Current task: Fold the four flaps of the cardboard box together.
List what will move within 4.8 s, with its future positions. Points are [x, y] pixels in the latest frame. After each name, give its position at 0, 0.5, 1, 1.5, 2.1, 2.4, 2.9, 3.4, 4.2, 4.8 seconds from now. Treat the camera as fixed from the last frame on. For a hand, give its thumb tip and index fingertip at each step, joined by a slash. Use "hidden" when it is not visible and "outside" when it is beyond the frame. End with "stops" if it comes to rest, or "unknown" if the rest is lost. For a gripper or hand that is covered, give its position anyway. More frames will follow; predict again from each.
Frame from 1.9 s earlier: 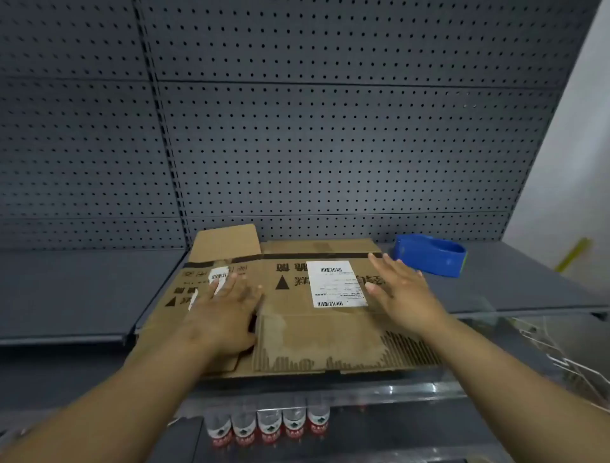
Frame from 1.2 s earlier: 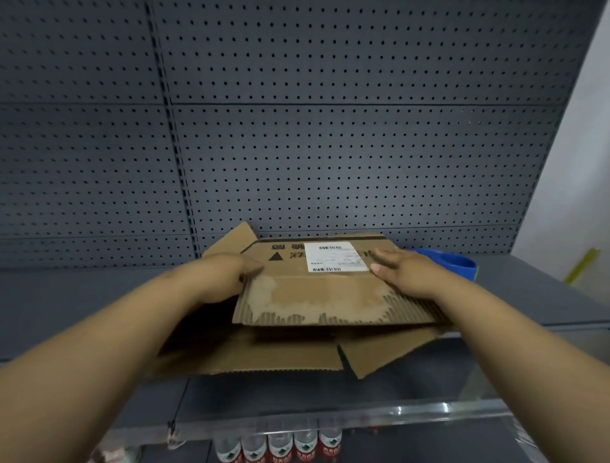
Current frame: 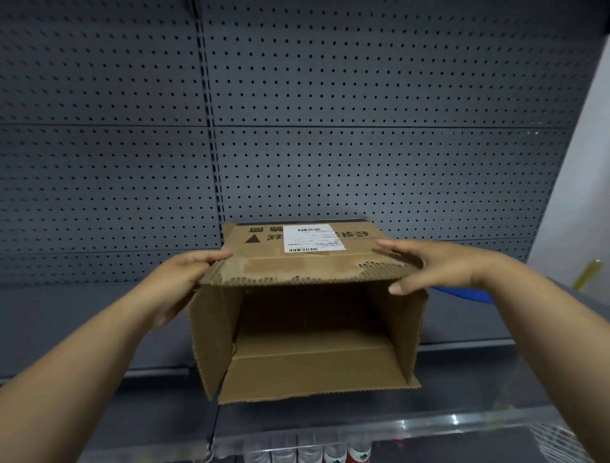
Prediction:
brown cardboard box: [310, 307] [322, 304] [331, 302] [322, 296] [322, 298] [319, 301] [312, 302] [312, 302] [315, 297] [317, 290]
left hand: [213, 269]/[237, 254] [251, 274]/[243, 249] [264, 274]/[247, 221] [248, 265]/[222, 214] [255, 269]/[230, 220] [250, 268]/[197, 219] [232, 316]/[245, 252] [257, 296]/[252, 256] [253, 298]/[253, 257] [269, 304]/[254, 252]
right hand: [385, 292]/[368, 238] [384, 222]/[384, 205] [399, 212]/[415, 175] [427, 272]/[409, 202] [385, 265]/[444, 201] [386, 277]/[433, 214] [392, 340]/[389, 252] [378, 299]/[374, 260] [352, 377]/[339, 292] [347, 331]/[354, 249]

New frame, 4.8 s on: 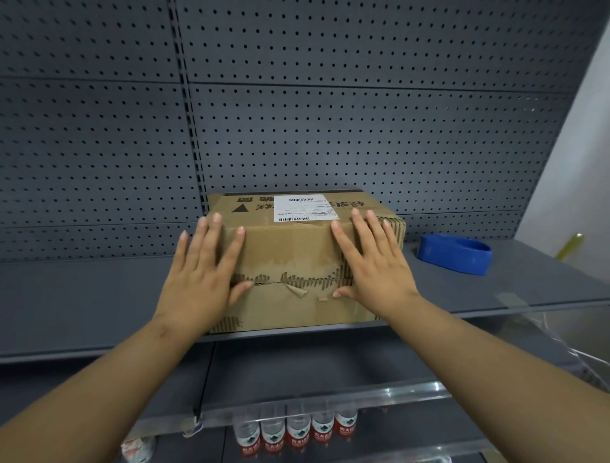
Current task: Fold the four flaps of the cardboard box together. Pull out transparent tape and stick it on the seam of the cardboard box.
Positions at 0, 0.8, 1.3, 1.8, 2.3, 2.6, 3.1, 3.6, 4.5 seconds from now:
brown cardboard box: [303, 263] [293, 256] [306, 256] [330, 265] [348, 261] [350, 259] [351, 260] [349, 259] [333, 259]
strip of transparent tape: [508, 320] [508, 320] [508, 320] [508, 320] [552, 338] [549, 336] [559, 338] [559, 336] outside
left hand: [252, 277]/[234, 223] [327, 301]/[335, 223] [354, 292]/[358, 220] [396, 292]/[401, 228] [418, 281]/[410, 223] [417, 278]/[412, 220] [419, 280]/[411, 223] [417, 279]/[410, 223] [392, 283]/[388, 226]
right hand: [335, 304]/[343, 220] [353, 262]/[356, 216] [385, 250]/[383, 214] [455, 246]/[450, 219] [507, 295]/[493, 296] [509, 294]/[494, 293] [522, 295]/[509, 295] [516, 290]/[506, 285] [461, 258]/[468, 259]

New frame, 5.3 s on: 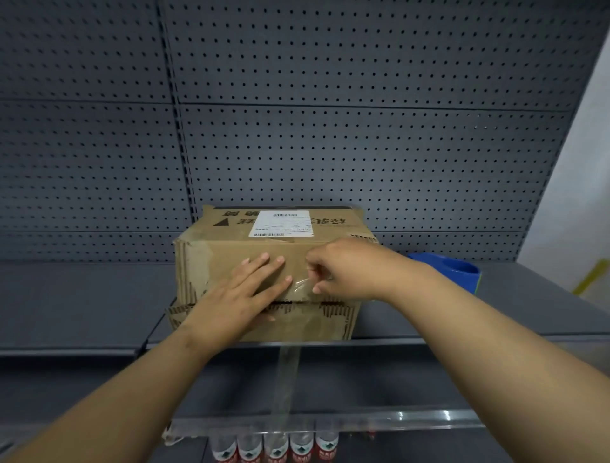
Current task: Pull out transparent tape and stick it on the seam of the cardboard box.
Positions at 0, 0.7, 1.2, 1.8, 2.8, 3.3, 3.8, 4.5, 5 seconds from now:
brown cardboard box: [274, 275] [260, 274] [252, 272] [252, 273] [252, 274] [254, 273] [255, 271] stops
strip of transparent tape: [290, 355] [261, 329] [230, 321] [218, 324] [220, 331] [194, 345] [169, 344] [154, 341] [161, 338]
left hand: [274, 310]/[289, 266] [236, 302]/[245, 263] [215, 290]/[234, 258] [212, 294]/[221, 259] [193, 308]/[169, 255] [187, 303]/[143, 253] [182, 303]/[148, 252] [182, 303]/[175, 259] [182, 301]/[168, 250]
right hand: [311, 285]/[314, 282] [298, 261]/[308, 256] [263, 272]/[265, 262] [252, 250]/[223, 230] [215, 285]/[203, 261] [187, 295]/[178, 267] [170, 289]/[159, 264] [159, 282]/[135, 245] [166, 278]/[127, 243]

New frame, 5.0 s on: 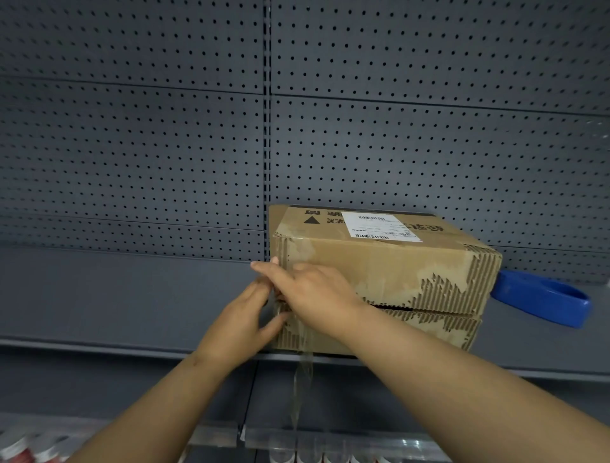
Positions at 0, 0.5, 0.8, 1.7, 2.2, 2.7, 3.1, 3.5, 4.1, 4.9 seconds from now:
strip of transparent tape: [304, 361] [313, 363] [312, 361] [321, 362] [308, 355] [323, 351] [346, 342] [372, 342] [381, 332] [376, 322]
left hand: [291, 312]/[279, 255] [287, 295]/[279, 254] [288, 291]/[279, 252] [287, 292]/[277, 252] [288, 293]/[280, 253] [289, 294]/[285, 257] [290, 294]/[287, 257] [285, 293]/[281, 257] [286, 294]/[279, 258] [280, 296]/[272, 260]
right hand: [282, 287]/[247, 247] [282, 285]/[248, 246] [285, 283]/[247, 249] [301, 290]/[305, 274] [296, 301]/[295, 269] [304, 322]/[307, 278] [333, 312]/[329, 297] [362, 318]/[354, 291] [389, 314]/[372, 289] [423, 325]/[432, 305]

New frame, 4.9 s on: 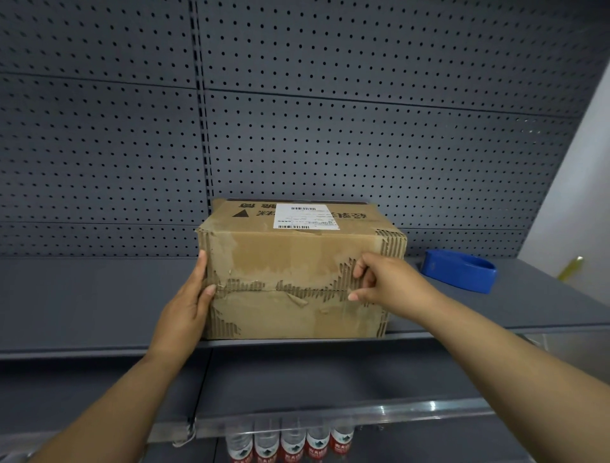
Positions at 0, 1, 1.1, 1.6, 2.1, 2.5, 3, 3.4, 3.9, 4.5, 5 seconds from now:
left hand: [214, 283]/[202, 248] [212, 284]/[198, 249] [214, 285]/[201, 249] [218, 286]/[206, 251] [217, 286]/[205, 251] [219, 285]/[207, 251] [219, 285]/[206, 250] [217, 283]/[199, 251] [212, 278]/[206, 252] [210, 271]/[212, 256] [204, 266]/[179, 251]
right hand: [345, 298]/[353, 279] [380, 278]/[387, 272] [384, 279]/[391, 274] [391, 283]/[401, 273] [393, 284]/[402, 277] [394, 283]/[409, 287] [396, 279]/[393, 273] [378, 283]/[394, 274] stops

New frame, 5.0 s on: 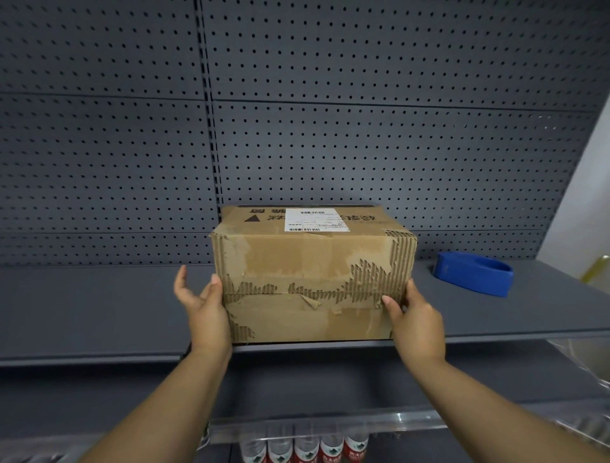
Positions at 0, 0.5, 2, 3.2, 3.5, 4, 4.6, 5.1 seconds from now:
strip of transparent tape: [309, 298] [309, 297] [310, 299] [310, 299] [310, 299] [328, 306] stops
left hand: [213, 274]/[189, 259] [224, 274]/[214, 256] [241, 297]/[230, 294] [235, 293]/[230, 293] [237, 294]/[231, 291] [202, 267]/[186, 250] [405, 211]/[383, 179] [395, 217]/[364, 194]
right hand: [385, 292]/[401, 275] [387, 290]/[405, 269] [391, 292]/[408, 281] [398, 293]/[389, 298] [399, 292]/[391, 296] [418, 270]/[410, 283] [453, 262]/[471, 240] [482, 279]/[484, 246]

